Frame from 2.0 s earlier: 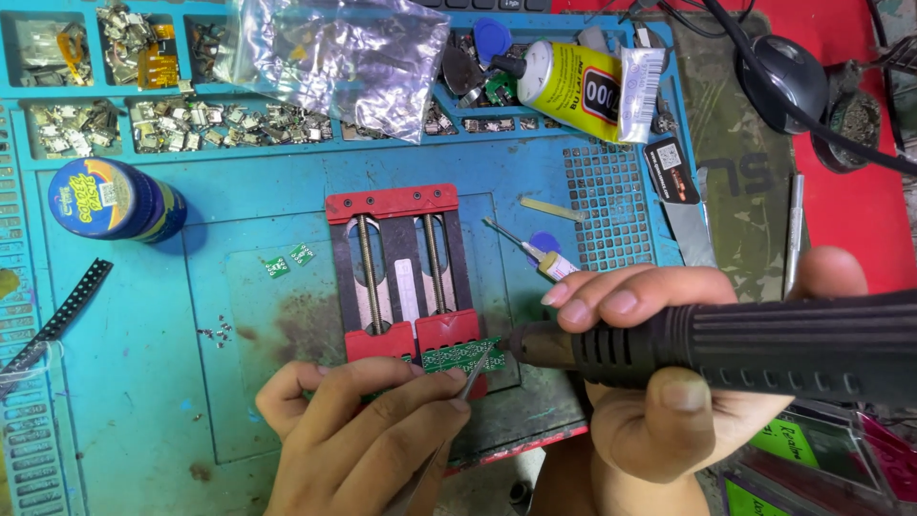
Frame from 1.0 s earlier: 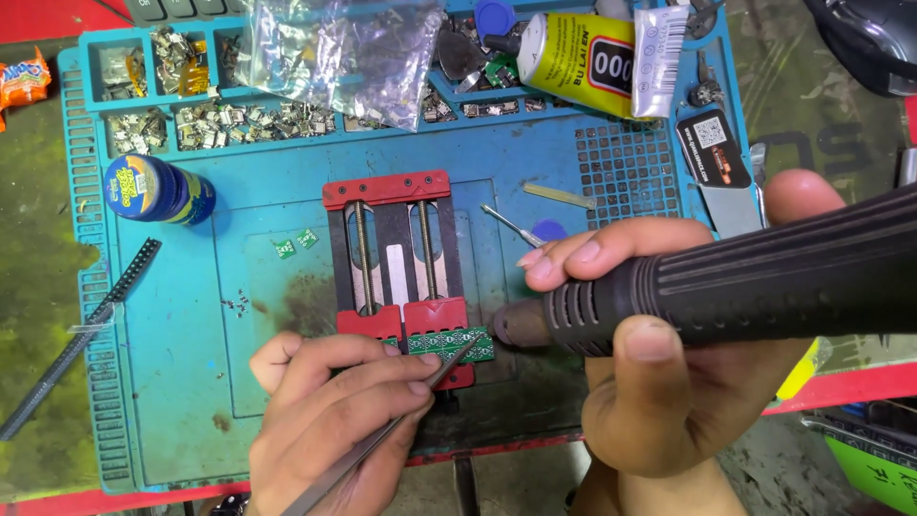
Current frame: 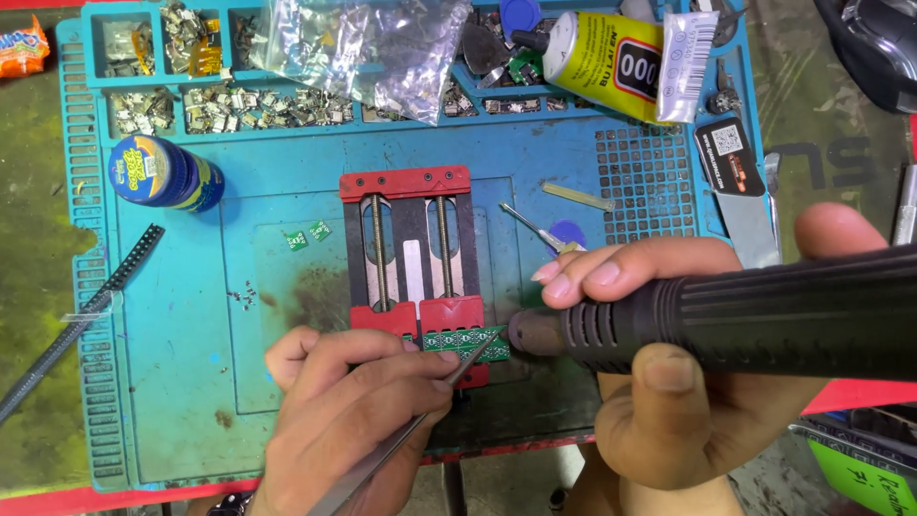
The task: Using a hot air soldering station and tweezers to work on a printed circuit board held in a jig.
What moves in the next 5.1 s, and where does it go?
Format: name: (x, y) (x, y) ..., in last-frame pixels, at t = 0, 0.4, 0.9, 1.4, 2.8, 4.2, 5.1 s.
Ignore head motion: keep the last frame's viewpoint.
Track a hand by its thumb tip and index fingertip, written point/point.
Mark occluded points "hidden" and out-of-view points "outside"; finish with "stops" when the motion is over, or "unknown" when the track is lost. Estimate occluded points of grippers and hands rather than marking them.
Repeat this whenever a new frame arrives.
black hot air gun handpiece: (724, 318) (718, 324) (714, 323) (715, 323) (711, 328) stops
right hand: (670, 347)/(814, 225) (682, 341)/(839, 222) (683, 343)/(842, 227) (683, 346)/(845, 224) (676, 352)/(828, 229) (685, 351)/(842, 227) (673, 352)/(824, 232)

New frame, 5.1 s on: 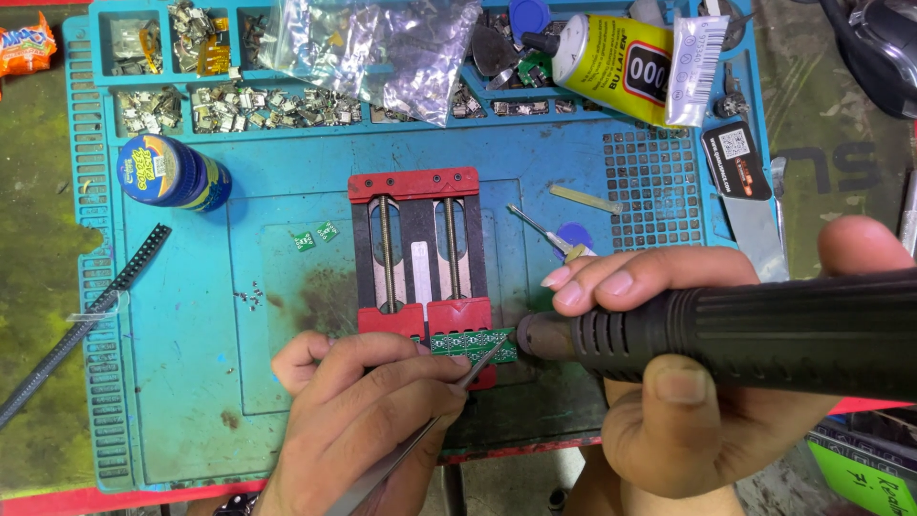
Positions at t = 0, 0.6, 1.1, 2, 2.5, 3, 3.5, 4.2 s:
black hot air gun handpiece: (724, 334) (727, 336) (783, 284) (786, 281) (788, 280) stops
right hand: (688, 354)/(838, 235) (683, 354)/(829, 239) outside/(815, 207) outside/(827, 206) stops

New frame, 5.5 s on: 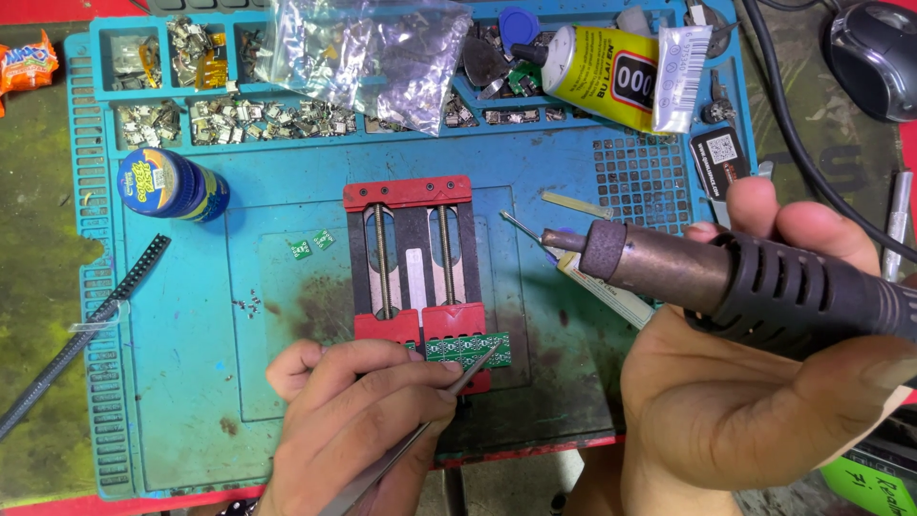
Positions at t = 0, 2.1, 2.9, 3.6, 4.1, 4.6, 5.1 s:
metal tweezers: (417, 433) hidden (280, 358) (252, 373) (242, 381) stops

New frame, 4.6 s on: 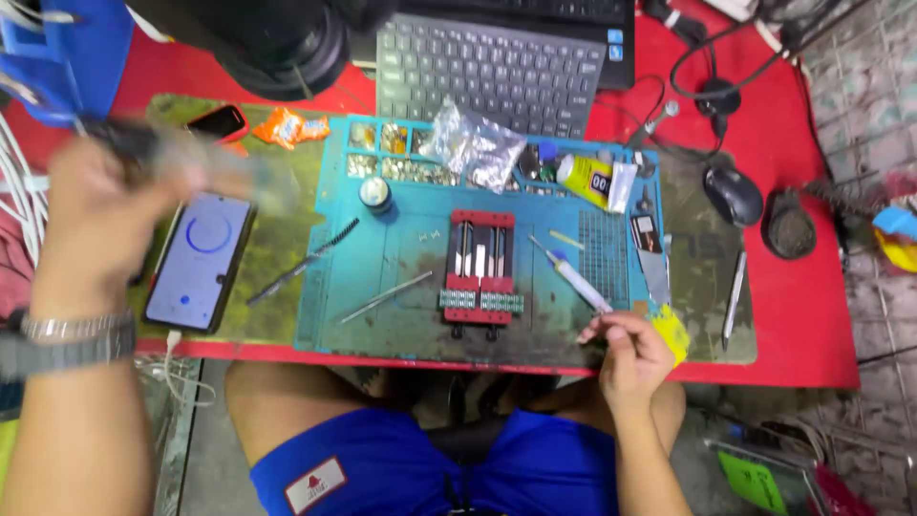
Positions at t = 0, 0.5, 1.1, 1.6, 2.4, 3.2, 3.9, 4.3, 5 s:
clear spray bottle with black cap: (193, 162) (532, 416) (582, 353) (550, 344) stops
left hand: (209, 171)/(189, 168) (487, 416)/(487, 343) (394, 305)/(382, 283) (389, 303)/(381, 286) stops
right hand: (607, 328)/(598, 328) (516, 442)/(533, 347) (565, 350)/(580, 280) (536, 347)/(528, 286) stops

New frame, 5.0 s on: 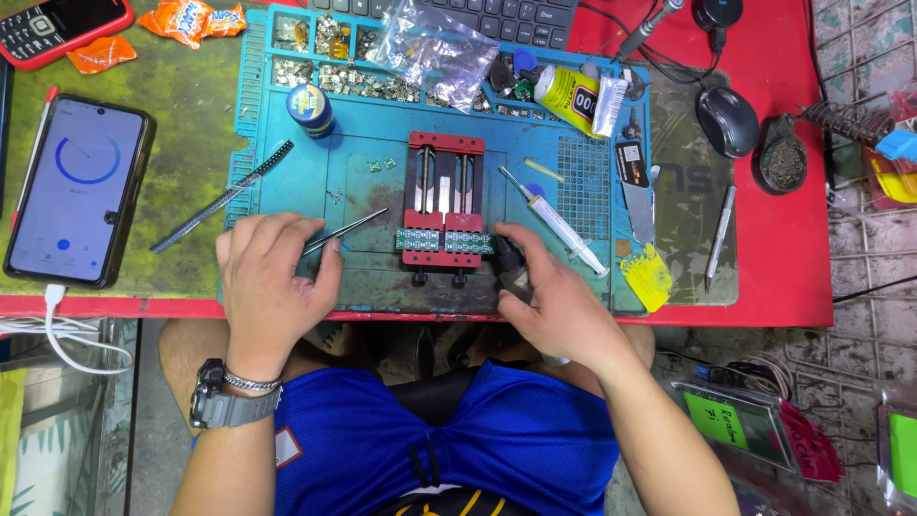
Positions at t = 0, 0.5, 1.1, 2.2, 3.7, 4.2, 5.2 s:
metal tweezers: (341, 232) (341, 232) (341, 232) (340, 237) (559, 294) stops
clear spray bottle with black cap: (521, 290) (624, 272) (720, 203) (729, 213) stops
left hand: (331, 242)/(324, 228) (329, 244)/(322, 231) (334, 243)/(325, 231) (330, 245)/(328, 242) (433, 277)/(403, 222) stops
right hand: (509, 299)/(498, 228) (621, 271)/(679, 183) (688, 231)/(750, 208) (721, 274)/(733, 271) (551, 298)/(561, 288) stops

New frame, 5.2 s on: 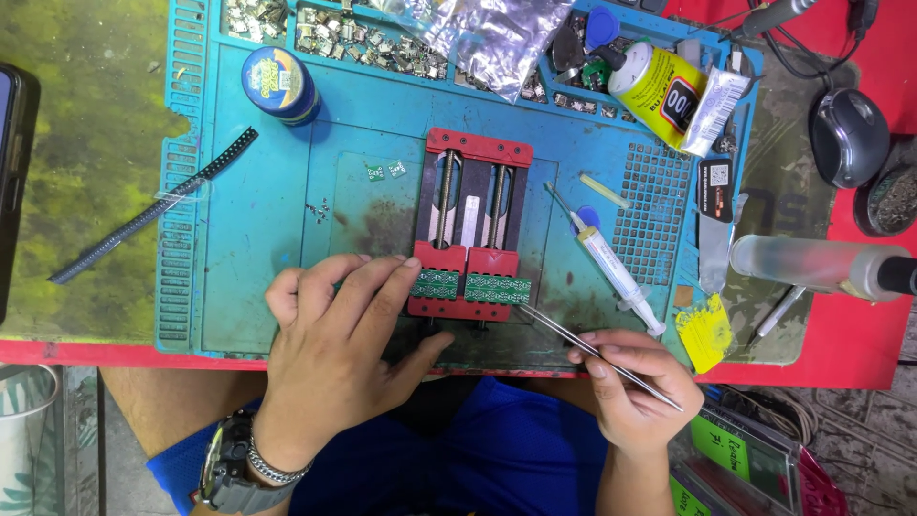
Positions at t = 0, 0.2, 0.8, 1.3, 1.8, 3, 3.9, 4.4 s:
metal tweezers: (602, 358) (597, 356) (610, 348) (617, 352) (610, 350) stops
right hand: (594, 363)/(607, 356) (588, 361)/(604, 355) (603, 347)/(613, 345) (607, 355)/(617, 348) (602, 357)/(610, 346) (599, 341)/(606, 335) (601, 348)/(609, 341) (600, 350)/(608, 342)

